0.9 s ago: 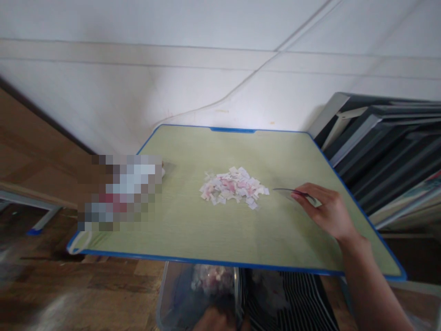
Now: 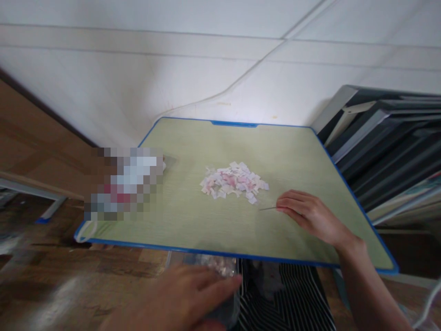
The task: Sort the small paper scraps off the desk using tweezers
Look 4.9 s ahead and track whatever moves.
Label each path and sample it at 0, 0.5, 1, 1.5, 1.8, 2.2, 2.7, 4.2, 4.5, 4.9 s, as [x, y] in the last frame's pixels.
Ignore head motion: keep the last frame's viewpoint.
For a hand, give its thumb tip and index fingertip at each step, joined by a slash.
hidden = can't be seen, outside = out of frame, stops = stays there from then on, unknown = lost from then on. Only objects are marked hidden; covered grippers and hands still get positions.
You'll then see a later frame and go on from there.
curved tweezers: [271, 208] [269, 195] [268, 206] [265, 209] [266, 201] [263, 212] [246, 222] [257, 208] [269, 229] [285, 257]
white paper scrap: [252, 200] [252, 200] [252, 205] [251, 211] [251, 201] [249, 206] [249, 206] [247, 207] [258, 229] [273, 258]
left hand: [219, 302]/[237, 261] [200, 129]/[214, 132] [198, 124]/[217, 134] stops
right hand: [279, 208]/[276, 211] [276, 199]/[272, 200] [277, 207]/[273, 210] [272, 209]/[269, 211] [273, 205]/[269, 206] [271, 215]/[269, 219] [253, 229]/[250, 235] [265, 210]/[261, 212] [283, 235]/[274, 235] [307, 272]/[290, 267]

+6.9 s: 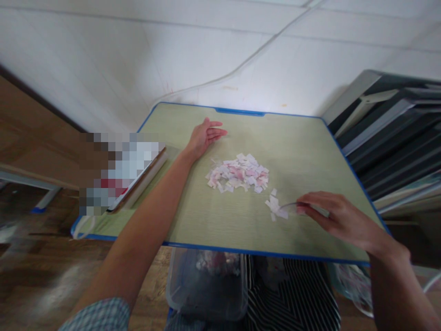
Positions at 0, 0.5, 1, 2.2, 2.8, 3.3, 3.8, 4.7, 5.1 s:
curved tweezers: [293, 203] [293, 207] [292, 205] [290, 191] [295, 183] [295, 199] [275, 218] [303, 261] [316, 226]
small bunch of paper scraps: [276, 207] [278, 215] [273, 209] [276, 219] [276, 219] [276, 219] [276, 221] hidden hidden
tiny white paper scrap: [274, 192] [274, 192] [274, 192] [274, 192] [280, 186] [280, 201] hidden hidden hidden
right hand: [301, 204]/[296, 208] [301, 211]/[295, 214] [301, 211]/[294, 211] [299, 194]/[294, 195] [300, 188]/[296, 188] [304, 202]/[297, 204] [288, 217]/[276, 218] [332, 281]/[312, 271] [327, 240]/[320, 235]

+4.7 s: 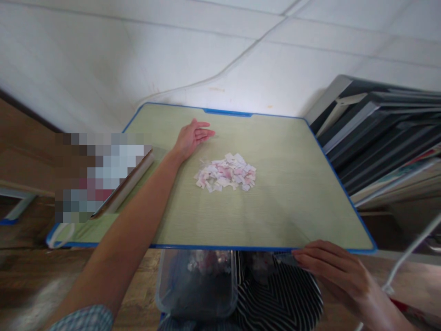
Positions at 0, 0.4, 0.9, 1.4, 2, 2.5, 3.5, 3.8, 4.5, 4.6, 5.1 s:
curved tweezers: [287, 253] [299, 220] [271, 185] [221, 220] [206, 236] [222, 219] [234, 191] [239, 185] [250, 201] [254, 208] [286, 240]
white paper scrap: hidden hidden hidden hidden hidden hidden [221, 195] [227, 188] [238, 206] [244, 213] [277, 250]
right hand: [312, 269]/[295, 262] [308, 231]/[302, 227] [273, 190]/[270, 193] [225, 220]/[221, 226] [213, 235]/[208, 242] [232, 218]/[221, 213] [243, 192]/[231, 184] [245, 192]/[234, 184] [257, 202]/[246, 195] [263, 207]/[250, 202] [294, 242]/[278, 236]

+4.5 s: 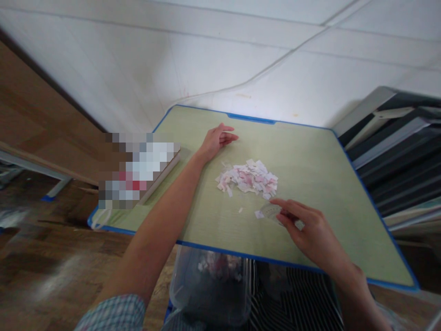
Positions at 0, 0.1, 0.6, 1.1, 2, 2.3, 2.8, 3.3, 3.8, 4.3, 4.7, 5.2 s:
curved tweezers: [271, 211] [276, 219] [309, 257] [260, 212] [310, 258] [315, 253] [319, 271] [300, 219] [281, 199] [280, 210] [282, 204] [280, 206]
white paper scrap: [259, 214] [264, 222] [298, 266] hidden hidden hidden hidden hidden hidden hidden hidden hidden
white paper scrap: hidden hidden hidden hidden hidden hidden hidden hidden [264, 203] [264, 213] [265, 207] [267, 205]
right hand: [280, 212]/[268, 204] [286, 219]/[271, 211] [319, 261]/[299, 252] [267, 217]/[256, 206] [321, 259]/[305, 250] [328, 257]/[313, 247] [330, 268]/[316, 267] [309, 222]/[296, 215] [289, 202]/[277, 194] [288, 211]/[274, 205] [289, 210]/[277, 202] [285, 212]/[275, 202]

